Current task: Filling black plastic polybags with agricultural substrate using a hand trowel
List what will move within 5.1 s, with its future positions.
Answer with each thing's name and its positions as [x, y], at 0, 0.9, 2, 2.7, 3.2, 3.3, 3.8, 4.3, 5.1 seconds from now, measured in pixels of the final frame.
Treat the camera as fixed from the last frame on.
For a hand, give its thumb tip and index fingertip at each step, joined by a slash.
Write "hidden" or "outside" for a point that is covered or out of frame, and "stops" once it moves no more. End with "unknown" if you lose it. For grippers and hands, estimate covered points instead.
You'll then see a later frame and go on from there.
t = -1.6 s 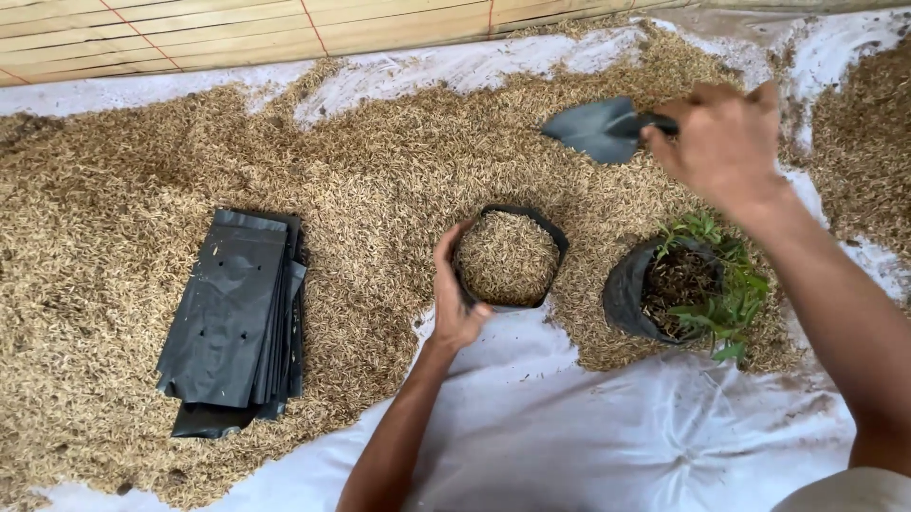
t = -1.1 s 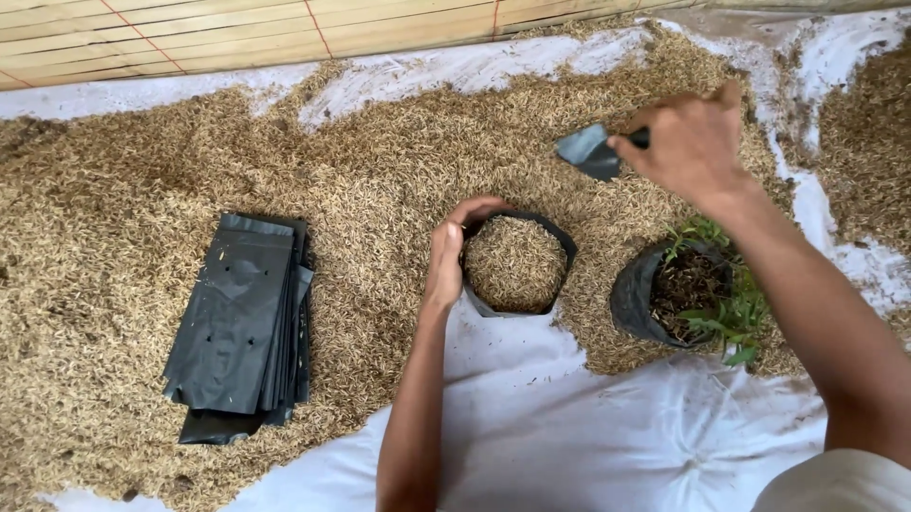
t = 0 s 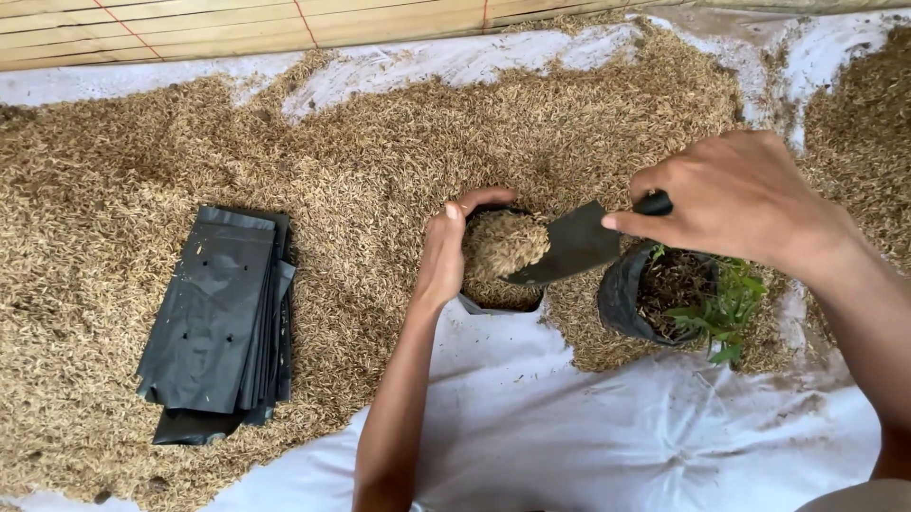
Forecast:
dark hand trowel: [598, 232] [623, 114] [616, 175] [669, 96] [594, 123] [584, 131] [619, 151] [620, 213] [650, 201]
left hand: [448, 216]/[509, 198] [447, 209]/[512, 203] [445, 205]/[507, 196] [453, 208]/[500, 193] [445, 206]/[493, 191] [447, 206]/[494, 192] [449, 204]/[500, 196] [456, 206]/[507, 198] [434, 185]/[502, 194]
right hand: [619, 226]/[639, 203] [634, 112]/[662, 99] [638, 170]/[646, 148] [681, 90]/[727, 91] [613, 116]/[632, 114] [606, 122]/[624, 120] [640, 151]/[656, 135] [644, 216]/[665, 178] [618, 193]/[634, 166]

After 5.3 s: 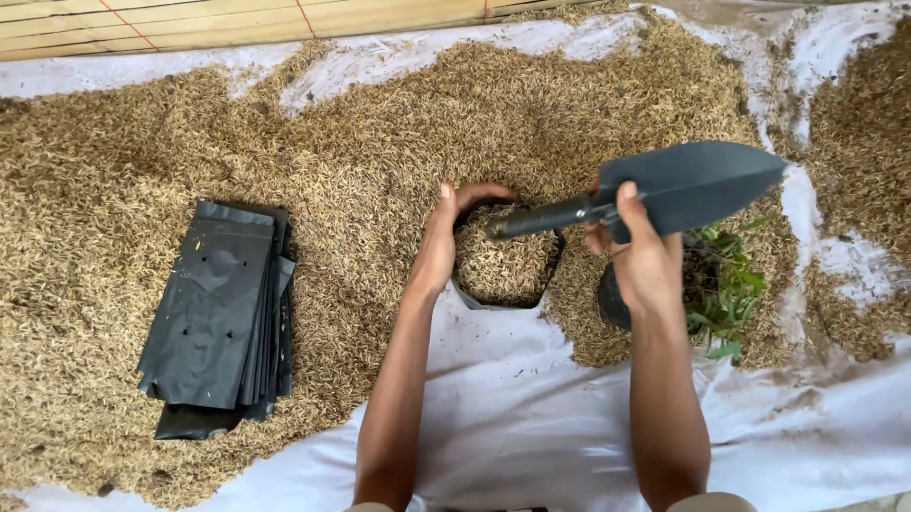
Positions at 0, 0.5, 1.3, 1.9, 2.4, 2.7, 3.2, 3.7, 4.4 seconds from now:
dark hand trowel: [641, 196] [613, 201] [598, 200] [607, 193] [602, 195] [589, 198] [595, 206] [603, 199] [450, 40]
left hand: [438, 181]/[506, 189] [439, 182]/[507, 192] [429, 180]/[501, 186] [434, 181]/[503, 186] [436, 181]/[503, 186] [434, 181]/[502, 186] [430, 180]/[499, 185] [461, 191]/[510, 194] [424, 86]/[418, 77]
right hand: [626, 186]/[614, 178] [600, 193]/[600, 187] [590, 198]/[591, 184] [608, 184]/[608, 180] [600, 187]/[605, 171] [587, 190]/[602, 175] [587, 201]/[590, 185] [597, 192]/[589, 176] [525, 246]/[526, 222]

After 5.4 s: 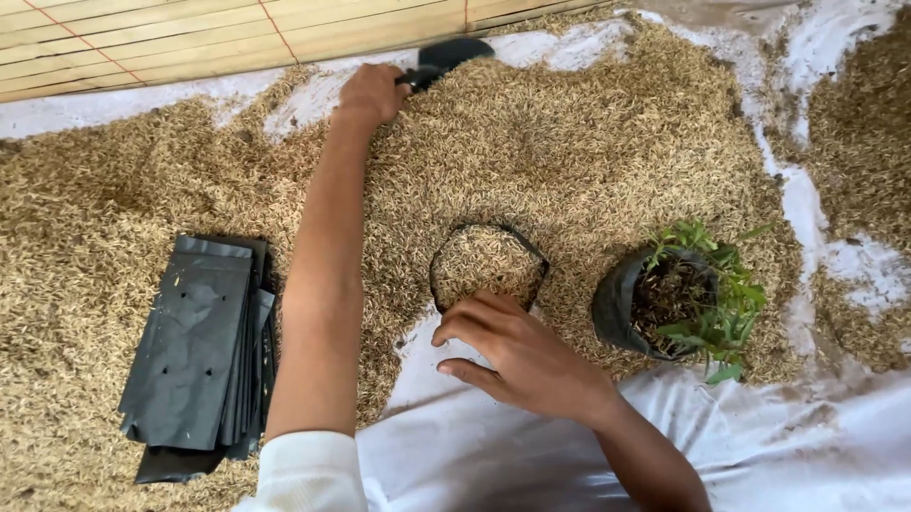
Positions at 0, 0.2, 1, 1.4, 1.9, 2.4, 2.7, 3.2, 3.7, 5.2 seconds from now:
dark hand trowel: [427, 71] [463, 71] [357, 92] [443, 84] [529, 142] [649, 192] [629, 185] [611, 184] [581, 185] [581, 187]
left hand: [402, 93]/[397, 95] [442, 94]/[446, 95] [328, 112]/[333, 114] [410, 109]/[417, 106] [506, 169]/[504, 135] [551, 268]/[544, 233] [412, 219]/[425, 214] [408, 228]/[455, 214] [456, 318]/[439, 222] [444, 271]/[451, 238]
right hand: [440, 369]/[440, 345] [441, 368]/[441, 345] [441, 376]/[438, 347] [443, 378]/[440, 347] [552, 232]/[552, 193] [641, 189]/[654, 176] [635, 186]/[699, 169] [620, 192]/[710, 164] [572, 201]/[674, 164] [593, 185]/[665, 172]

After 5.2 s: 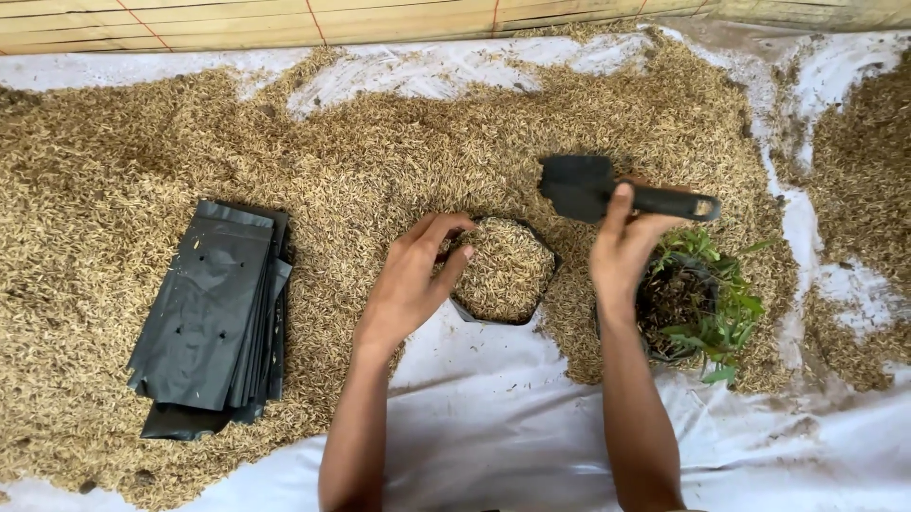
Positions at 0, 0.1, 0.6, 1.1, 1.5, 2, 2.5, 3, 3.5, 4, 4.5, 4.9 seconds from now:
dark hand trowel: [601, 191] [599, 190] [591, 188] [593, 214] [603, 221] [583, 238] [563, 234] [564, 223] [565, 232] [649, 190] [596, 190] [596, 195]
left hand: [468, 257]/[476, 227] [465, 255]/[474, 224] [458, 250]/[457, 240] [452, 233]/[453, 230] [459, 240]/[458, 231] [441, 234]/[454, 227] stops
right hand: [613, 190]/[684, 183] [613, 188]/[687, 181] [614, 181]/[682, 175] [628, 198]/[670, 181] [634, 197]/[664, 181] [603, 206]/[612, 190] [579, 205]/[595, 192] [591, 199]/[608, 193] [587, 204]/[606, 188] [656, 190]/[733, 194] [615, 187]/[669, 175] [628, 189]/[649, 189]

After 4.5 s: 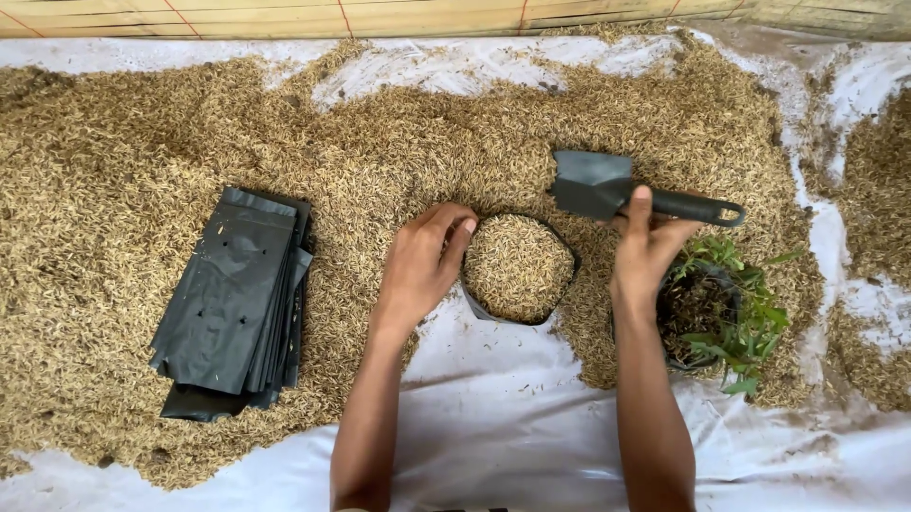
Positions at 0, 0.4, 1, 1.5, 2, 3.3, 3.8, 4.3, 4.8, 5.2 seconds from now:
dark hand trowel: [621, 192] [619, 197] [603, 231] [622, 243] [663, 201] [624, 212] [614, 228] [609, 240] [592, 231] [596, 231]
right hand: [641, 189]/[697, 179] [653, 191]/[674, 193] [634, 199]/[654, 192] [639, 212]/[653, 202] [684, 193]/[744, 188] [659, 198]/[676, 192] [645, 210]/[665, 194] [628, 221]/[641, 197] [617, 214]/[632, 197] [623, 211]/[635, 198]

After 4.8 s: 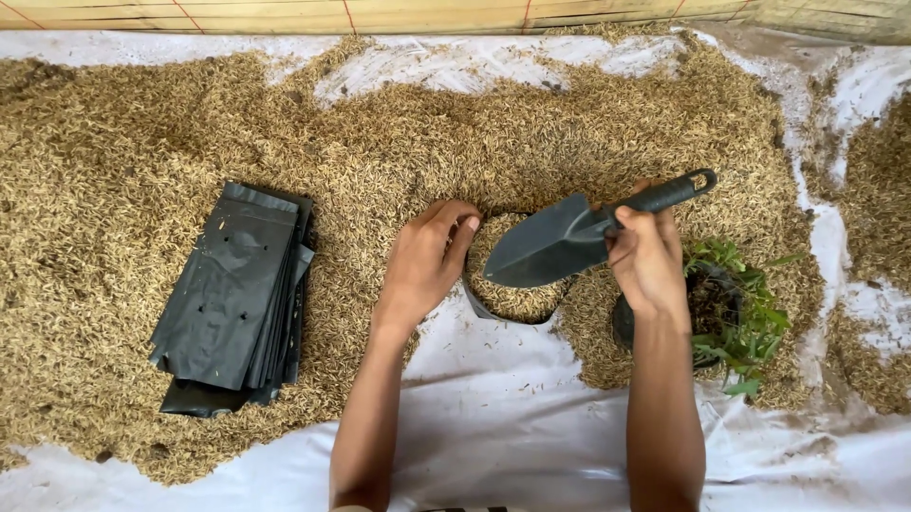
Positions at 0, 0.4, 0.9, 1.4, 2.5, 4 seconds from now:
dark hand trowel: [595, 230] [599, 230] [585, 224] [690, 249] [604, 231] [586, 262]
left hand: [471, 227]/[482, 222] [468, 226]/[481, 222] [468, 226]/[481, 222] [477, 223]/[480, 219] [465, 204]/[479, 185] [506, 244]/[512, 225]
right hand: [619, 214]/[635, 197] [626, 210]/[638, 197] [615, 206]/[629, 193] [709, 232]/[717, 216] [617, 202]/[614, 203] [681, 246]/[679, 257]

